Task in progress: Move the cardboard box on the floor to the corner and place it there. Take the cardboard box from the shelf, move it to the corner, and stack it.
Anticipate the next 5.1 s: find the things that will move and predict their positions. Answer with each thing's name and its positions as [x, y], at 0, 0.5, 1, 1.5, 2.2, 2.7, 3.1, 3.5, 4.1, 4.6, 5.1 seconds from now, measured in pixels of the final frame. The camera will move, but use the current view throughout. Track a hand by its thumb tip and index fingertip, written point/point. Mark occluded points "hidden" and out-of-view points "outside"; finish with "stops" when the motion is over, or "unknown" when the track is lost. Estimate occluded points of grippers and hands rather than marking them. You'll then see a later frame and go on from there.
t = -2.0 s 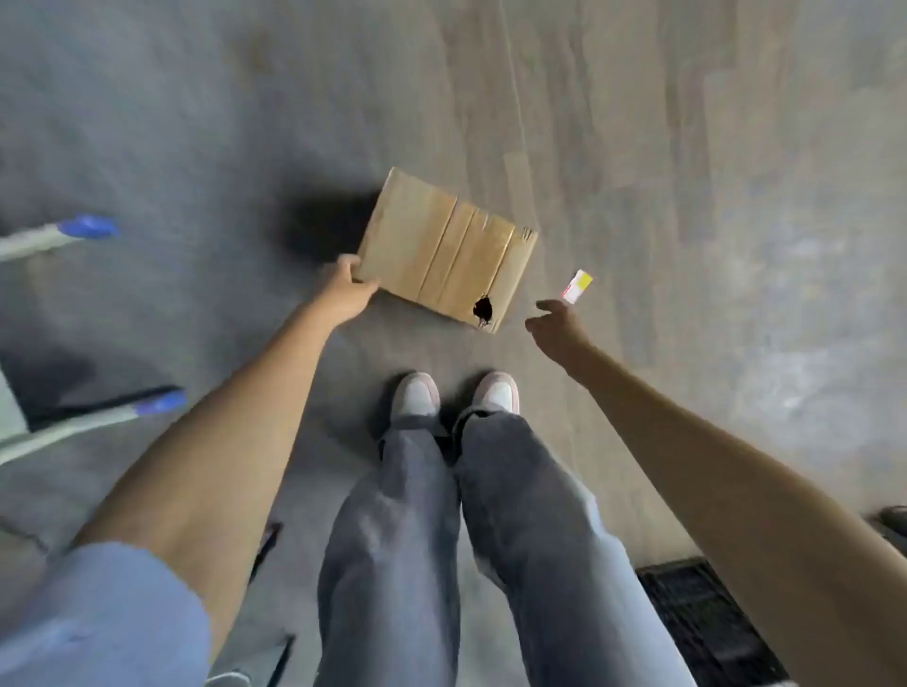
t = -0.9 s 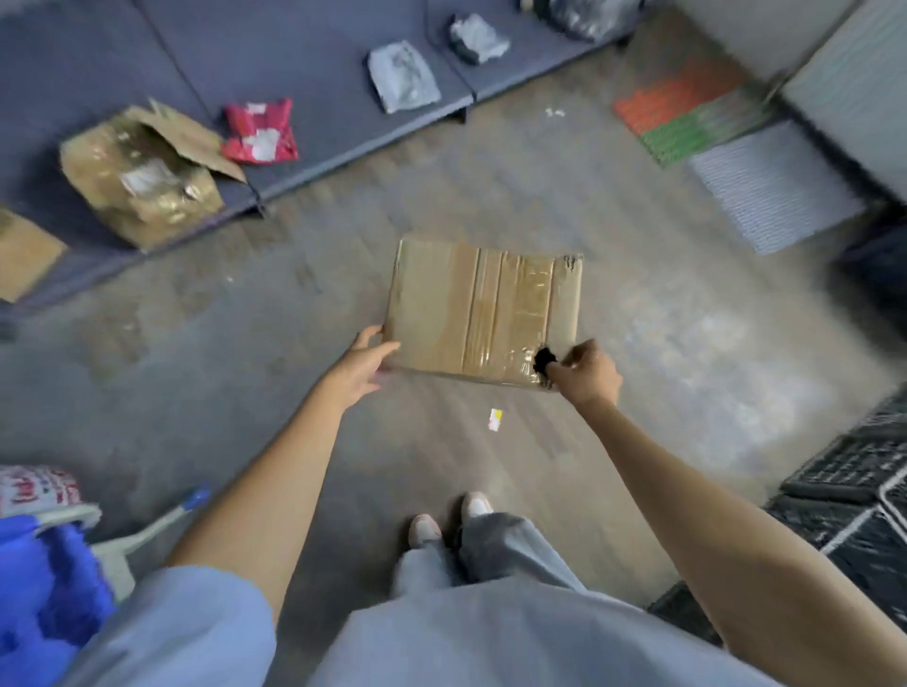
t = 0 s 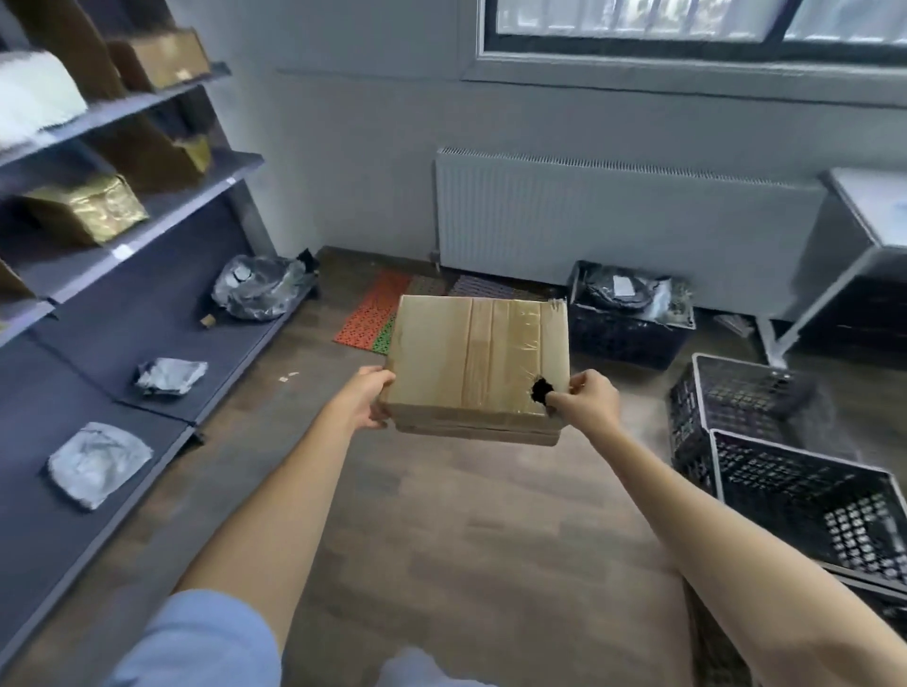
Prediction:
small taped cardboard box with a hole: [478, 365] [486, 263] [523, 216] [525, 193] [503, 275] [517, 301] [539, 289] [541, 285] [527, 193] hidden hidden
left hand: [394, 377]/[390, 369] [432, 272]/[436, 276] [481, 219]/[486, 222] [490, 201]/[489, 210] [484, 285]/[485, 298] [493, 307]/[480, 315] [522, 296]/[514, 298] [521, 297]/[515, 297] [473, 180]/[472, 187] [365, 80]/[357, 87] [179, 70]/[165, 78]
right hand: [546, 397]/[565, 391] [531, 287]/[543, 287] [557, 238]/[565, 241] [554, 208]/[562, 209] [529, 271]/[532, 270] [525, 304]/[541, 310] [542, 299]/[553, 303] [548, 291]/[557, 287] [501, 177]/[499, 183] [397, 74]/[388, 80] [216, 27]/[200, 33]

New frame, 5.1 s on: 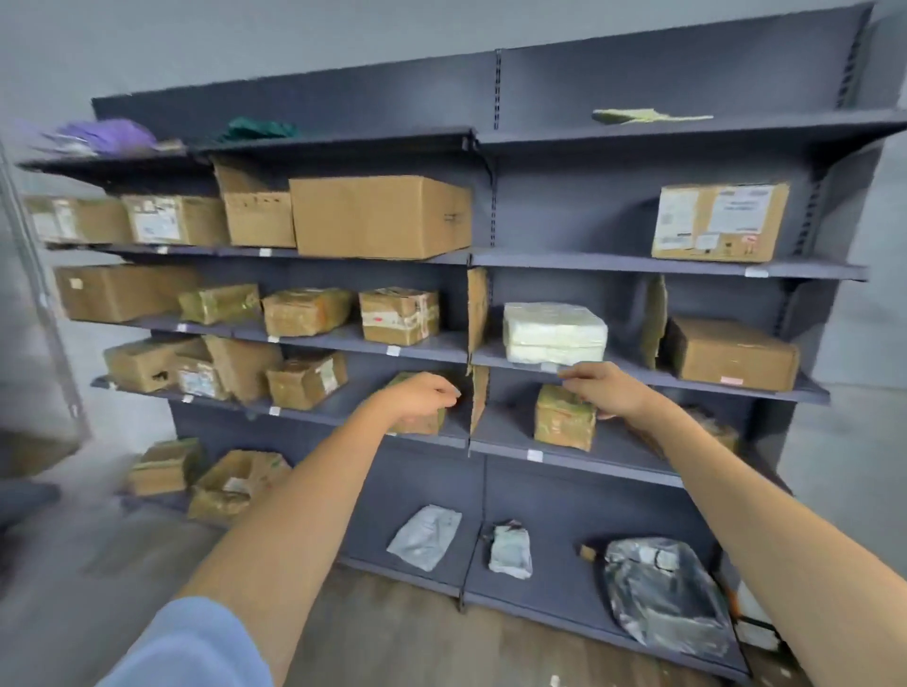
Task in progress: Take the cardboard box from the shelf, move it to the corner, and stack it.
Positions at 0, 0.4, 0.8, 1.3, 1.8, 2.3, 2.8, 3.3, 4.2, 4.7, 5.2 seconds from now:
large cardboard box with black handwriting and a label: [377, 217] [377, 217] [377, 217] [407, 232] [419, 253] [417, 261] [414, 306] [524, 331] outside outside outside
left hand: [454, 396]/[461, 394] [337, 331]/[344, 331] [329, 257]/[328, 249] [305, 211]/[297, 216] [275, 211]/[291, 218] [298, 227]/[313, 242] [324, 277]/[330, 268] [426, 313]/[440, 299] outside outside outside
right hand: [568, 381]/[555, 377] [440, 312]/[436, 304] [422, 227]/[428, 222] [425, 222]/[432, 223] [448, 231]/[428, 239] [415, 234]/[403, 249] [398, 294]/[413, 291] [521, 338]/[545, 338] outside outside outside

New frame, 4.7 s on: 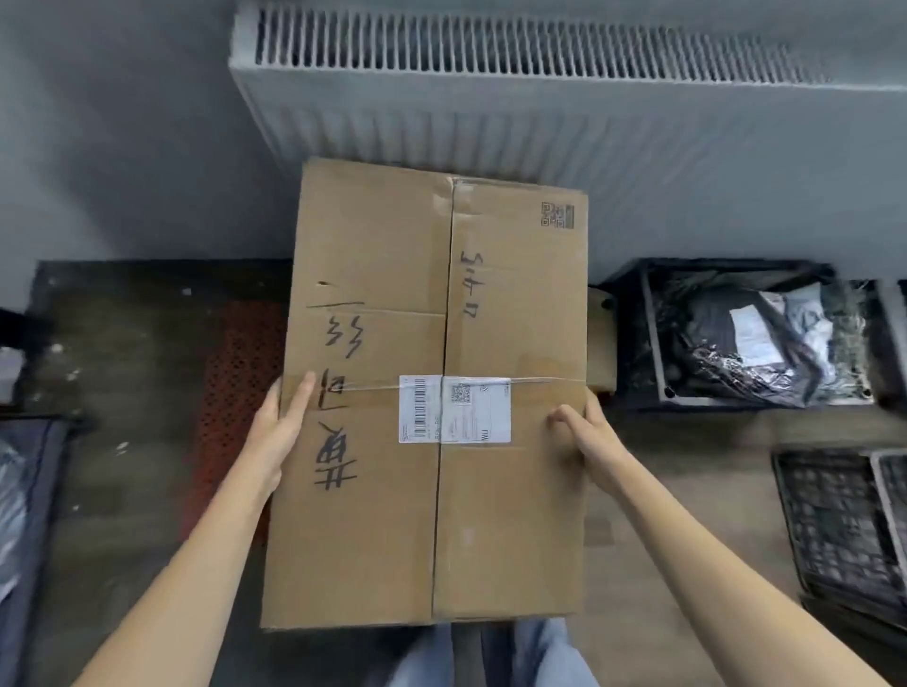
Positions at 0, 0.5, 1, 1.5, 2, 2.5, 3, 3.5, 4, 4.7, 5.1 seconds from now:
large cardboard box with black handwriting and a label: [432, 397] [463, 381] [508, 385] stops
left hand: [314, 373]/[299, 367] [401, 373]/[383, 374] [436, 376]/[423, 351] [230, 261]/[240, 232] unknown
right hand: [551, 415]/[560, 389] [533, 397]/[535, 384] [531, 364]/[536, 351] [411, 197]/[392, 203] unknown

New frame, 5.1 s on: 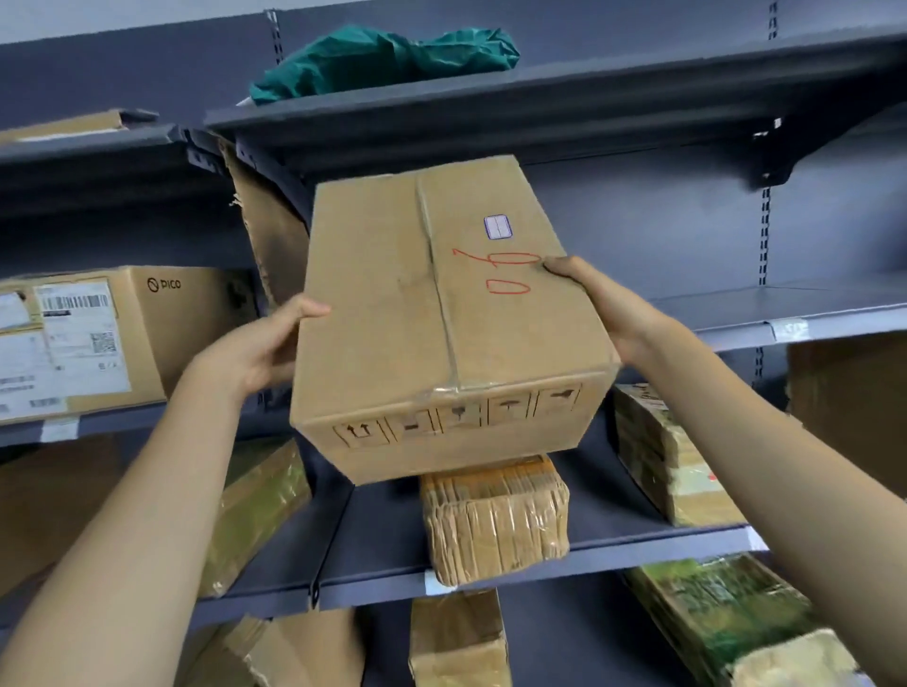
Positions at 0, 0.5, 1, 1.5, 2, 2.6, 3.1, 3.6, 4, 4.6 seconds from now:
cardboard box with red handwritten number: [446, 319] [767, 332] hidden hidden hidden outside outside outside outside outside
left hand: [331, 310]/[337, 319] [690, 356]/[663, 321] unknown
right hand: [540, 267]/[513, 286] outside/[877, 312] unknown

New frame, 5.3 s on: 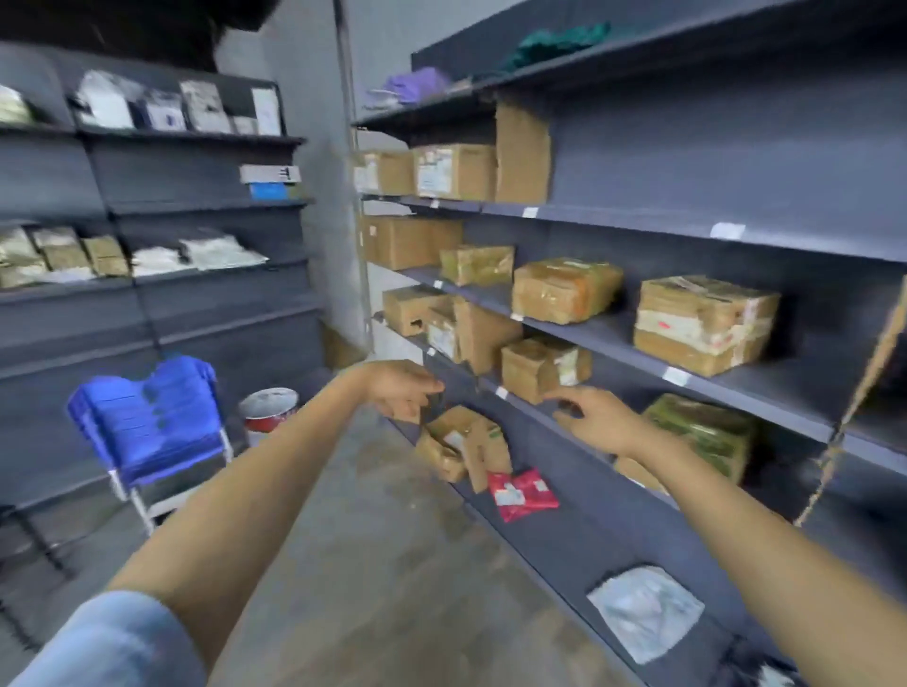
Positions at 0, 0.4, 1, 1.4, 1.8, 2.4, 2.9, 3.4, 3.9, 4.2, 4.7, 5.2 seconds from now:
PICO cardboard box with shipping labels: [453, 171] [453, 171] [453, 171] [453, 171] [453, 171] [430, 176] [412, 215] [431, 278] [398, 469] [526, 656] outside hidden
left hand: [447, 382]/[442, 394] [375, 339]/[374, 345] [359, 254]/[363, 256] [360, 225]/[365, 228] [414, 186]/[417, 184] [394, 157]/[407, 168] [383, 194]/[405, 191] [437, 262]/[443, 262] [460, 441]/[473, 471] [606, 614]/[603, 631] outside unknown
right hand: [555, 414]/[540, 402] [468, 350]/[458, 346] [409, 249]/[403, 243] [414, 208]/[417, 197] [455, 175]/[472, 163] [450, 156]/[441, 166] [411, 206]/[428, 210] [413, 265]/[421, 269] [343, 435]/[349, 453] [484, 659]/outside unknown

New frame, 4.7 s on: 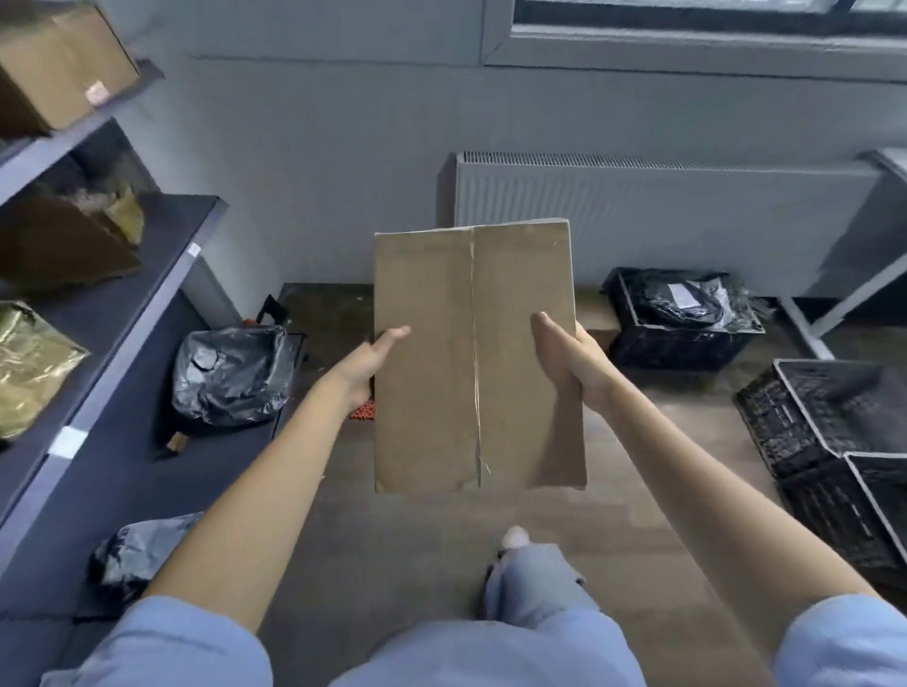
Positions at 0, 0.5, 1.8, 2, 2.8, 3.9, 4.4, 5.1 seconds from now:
PICO cardboard box with shipping labels: [478, 356] [437, 284] [441, 314] [441, 314] hidden hidden hidden hidden
left hand: [411, 326]/[419, 330] [389, 288]/[380, 306] [430, 349]/[430, 355] [394, 307]/[396, 313] outside unknown
right hand: [536, 318]/[530, 312] [457, 244]/[456, 244] [452, 325]/[445, 318] [436, 264]/[427, 258] [167, 468]/[141, 518] unknown

